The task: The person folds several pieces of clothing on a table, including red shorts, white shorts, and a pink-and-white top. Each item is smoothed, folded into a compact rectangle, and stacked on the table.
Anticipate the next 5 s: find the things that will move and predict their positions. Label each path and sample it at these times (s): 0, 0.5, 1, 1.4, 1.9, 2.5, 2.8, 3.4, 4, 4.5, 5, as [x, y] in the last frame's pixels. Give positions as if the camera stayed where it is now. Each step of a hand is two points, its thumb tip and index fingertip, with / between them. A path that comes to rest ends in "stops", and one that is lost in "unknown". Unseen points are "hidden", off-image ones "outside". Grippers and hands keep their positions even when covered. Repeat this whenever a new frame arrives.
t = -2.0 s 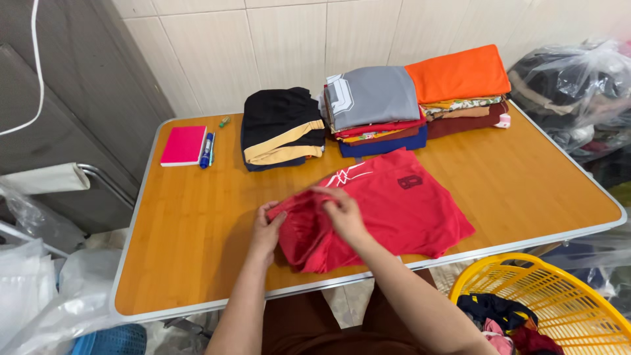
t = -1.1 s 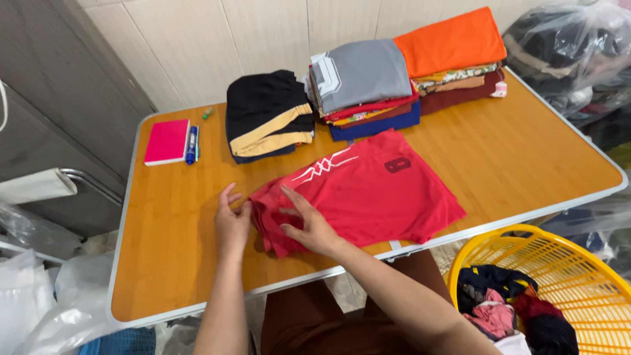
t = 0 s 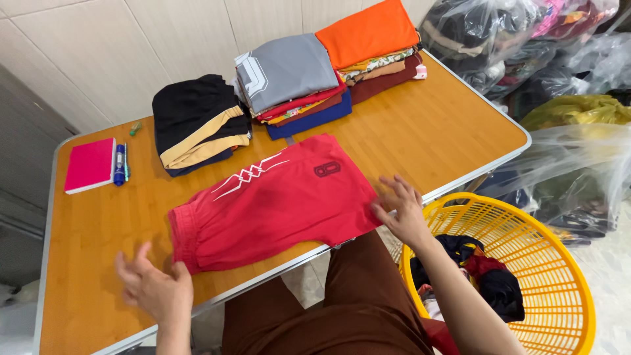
red shorts with white side pattern: [276, 210] [277, 206] [270, 203] [270, 206] [273, 172] [268, 174] [268, 183] [283, 192] [276, 188] [276, 190] [268, 185]
left hand: [180, 262]/[154, 247] [187, 205]/[171, 189] [176, 215]/[171, 209] [181, 214]/[170, 211] [225, 208]/[209, 180] [301, 222]/[301, 197] [333, 208]/[333, 198] [329, 193]/[326, 192] [320, 183]/[316, 183] [316, 186]/[310, 185] [314, 196]/[304, 177]
right hand: [374, 207]/[374, 199] [328, 143]/[320, 133] [329, 137]/[322, 128] [320, 142]/[319, 130] [349, 166]/[343, 145] [380, 188]/[374, 163] [375, 196]/[364, 177] [385, 177]/[382, 167] [374, 204]/[378, 193] [360, 166]/[362, 150] [332, 184]/[338, 156]

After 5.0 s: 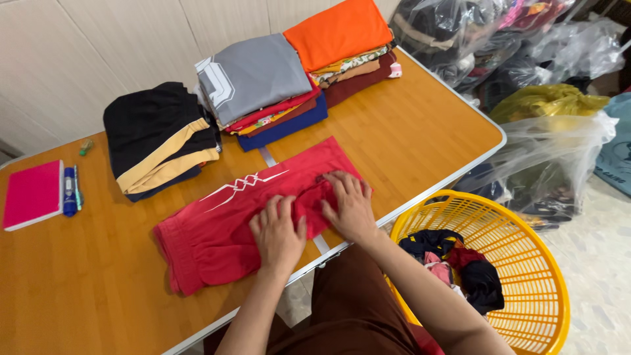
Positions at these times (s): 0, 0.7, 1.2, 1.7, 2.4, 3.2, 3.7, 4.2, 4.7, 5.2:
red shorts with white side pattern: [251, 212] [262, 224] [261, 220] [263, 225] [262, 232] [258, 225] [249, 235] [248, 238] [258, 233] [247, 243]
left hand: [303, 219]/[290, 198] [245, 275]/[215, 245] [242, 266]/[209, 243] [244, 271]/[209, 248] [153, 296]/[125, 282] [157, 293]/[146, 286] [213, 330]/[191, 327] [222, 335]/[197, 343] [207, 349]/[191, 347] [144, 297]/[98, 285]
right hand: [321, 204]/[326, 174] [300, 202]/[297, 174] [302, 180]/[305, 158] [300, 181]/[303, 159] [273, 181]/[272, 153] [170, 270]/[161, 260] [157, 273]/[147, 264] [147, 281]/[136, 272] [176, 270]/[157, 244] [286, 239]/[285, 208]

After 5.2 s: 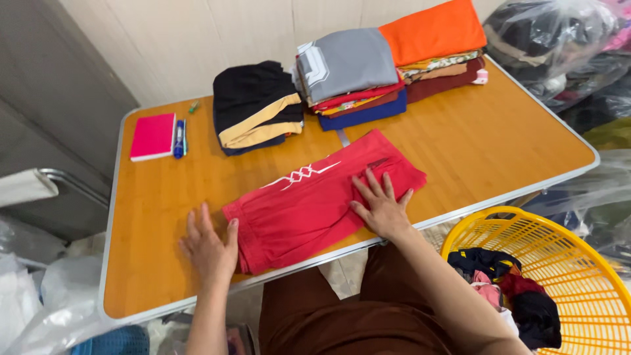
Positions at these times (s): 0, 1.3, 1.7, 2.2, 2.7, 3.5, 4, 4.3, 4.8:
red shorts with white side pattern: [320, 202] [358, 183] [358, 182] [357, 181] [356, 182] [359, 181] [358, 182] [352, 192] [338, 209]
left hand: [236, 223]/[207, 204] [332, 271]/[328, 263] [338, 266]/[335, 262] [336, 263]/[334, 260] [339, 264]/[336, 260] [302, 247]/[286, 231] [299, 226]/[272, 205] [283, 239]/[269, 220] [249, 258]/[242, 228]
right hand: [354, 208]/[357, 180] [346, 268]/[359, 261] [349, 266]/[358, 264] [345, 264]/[359, 260] [350, 262]/[359, 257] [349, 276]/[343, 245] [343, 277]/[324, 243] [313, 286]/[291, 238] [309, 245]/[290, 216]

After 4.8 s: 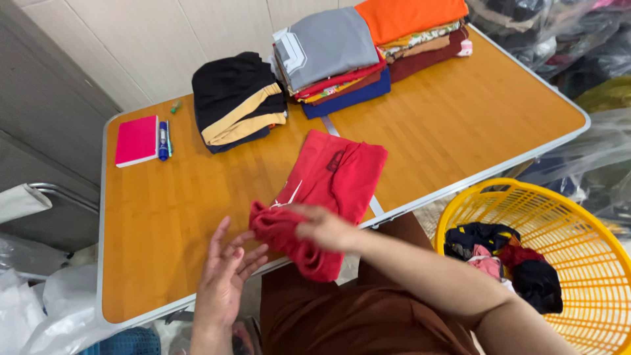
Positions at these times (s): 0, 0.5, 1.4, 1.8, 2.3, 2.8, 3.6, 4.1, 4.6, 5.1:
red shorts with white side pattern: [325, 197] [330, 182] [334, 172] [337, 165] [335, 166] [338, 173] [333, 200] [336, 195] [331, 199] [329, 194]
left hand: [237, 253]/[228, 224] [266, 225]/[260, 207] [355, 214]/[337, 185] [346, 206]/[327, 179] [326, 202]/[318, 183] [301, 198]/[285, 188] [305, 167]/[289, 168] [288, 159]/[279, 157] [326, 189]/[305, 165] [327, 186]/[306, 162]
right hand: [296, 234]/[275, 208] [356, 140]/[343, 118] [367, 152]/[373, 136] [381, 156]/[386, 142] [359, 221]/[355, 203] [358, 224]/[367, 214] [349, 160]/[362, 143] [343, 147]/[345, 133] [320, 172]/[321, 145] [322, 170]/[321, 144]

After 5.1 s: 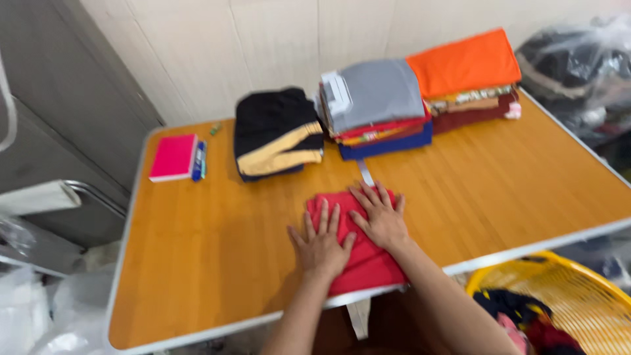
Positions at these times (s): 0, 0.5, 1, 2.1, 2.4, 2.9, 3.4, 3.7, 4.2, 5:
red shorts with white side pattern: [355, 242] [355, 239] [357, 224] [338, 246] [339, 250] [328, 239] [253, 110] [263, 117] [270, 109] [272, 114]
left hand: [355, 235]/[337, 205] [358, 282]/[356, 260] [341, 255]/[330, 231] [311, 261]/[302, 259] [290, 225]/[269, 214] [276, 223]/[273, 215] [189, 101]/[178, 86] [207, 89]/[196, 79] [258, 105]/[245, 86] [258, 109]/[255, 105]
right hand: [351, 215]/[354, 187] [347, 208]/[340, 185] [383, 206]/[395, 177] [381, 220]/[394, 194] [357, 220]/[369, 192] [352, 208]/[345, 185] [289, 87]/[290, 47] [287, 73]/[290, 44] [290, 100]/[285, 77] [302, 154]/[298, 140]

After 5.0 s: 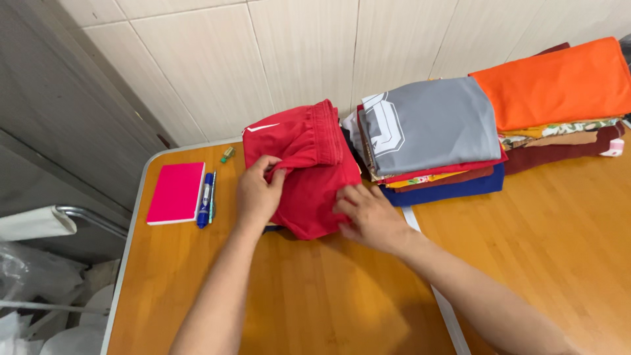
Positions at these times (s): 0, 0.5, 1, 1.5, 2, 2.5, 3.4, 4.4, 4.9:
red shorts with white side pattern: [304, 173] [300, 179] [254, 161] [324, 331] [313, 330] [293, 353] [275, 334] outside [361, 332]
left hand: [285, 166]/[280, 160] [296, 181]/[285, 167] [178, 166]/[190, 137] [147, 292]/[180, 259] outside/[196, 341] outside outside outside [364, 340]/[336, 304]
right hand: [343, 226]/[340, 208] [324, 166]/[318, 142] [287, 244]/[313, 181] [471, 266]/[460, 254] outside [414, 354]/[412, 323] outside/[388, 334] outside outside

